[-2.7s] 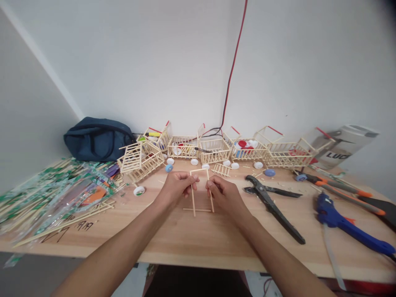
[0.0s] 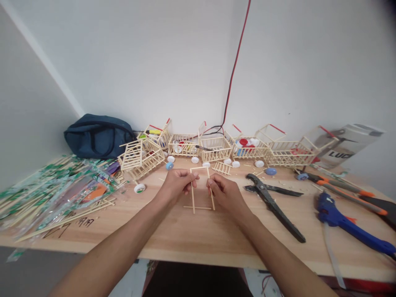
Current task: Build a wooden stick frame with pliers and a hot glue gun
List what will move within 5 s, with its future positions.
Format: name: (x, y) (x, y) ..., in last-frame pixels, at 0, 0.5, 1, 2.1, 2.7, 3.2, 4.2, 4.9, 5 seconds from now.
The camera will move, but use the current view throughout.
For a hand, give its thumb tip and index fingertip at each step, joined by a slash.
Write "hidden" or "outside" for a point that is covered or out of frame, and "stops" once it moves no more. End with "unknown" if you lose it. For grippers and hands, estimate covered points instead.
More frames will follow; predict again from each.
left hand: (201, 173)/(198, 180) (200, 173)/(196, 181) (201, 173)/(199, 180) (189, 180)/(186, 173) (188, 181)/(186, 175) (194, 175)/(197, 175) stops

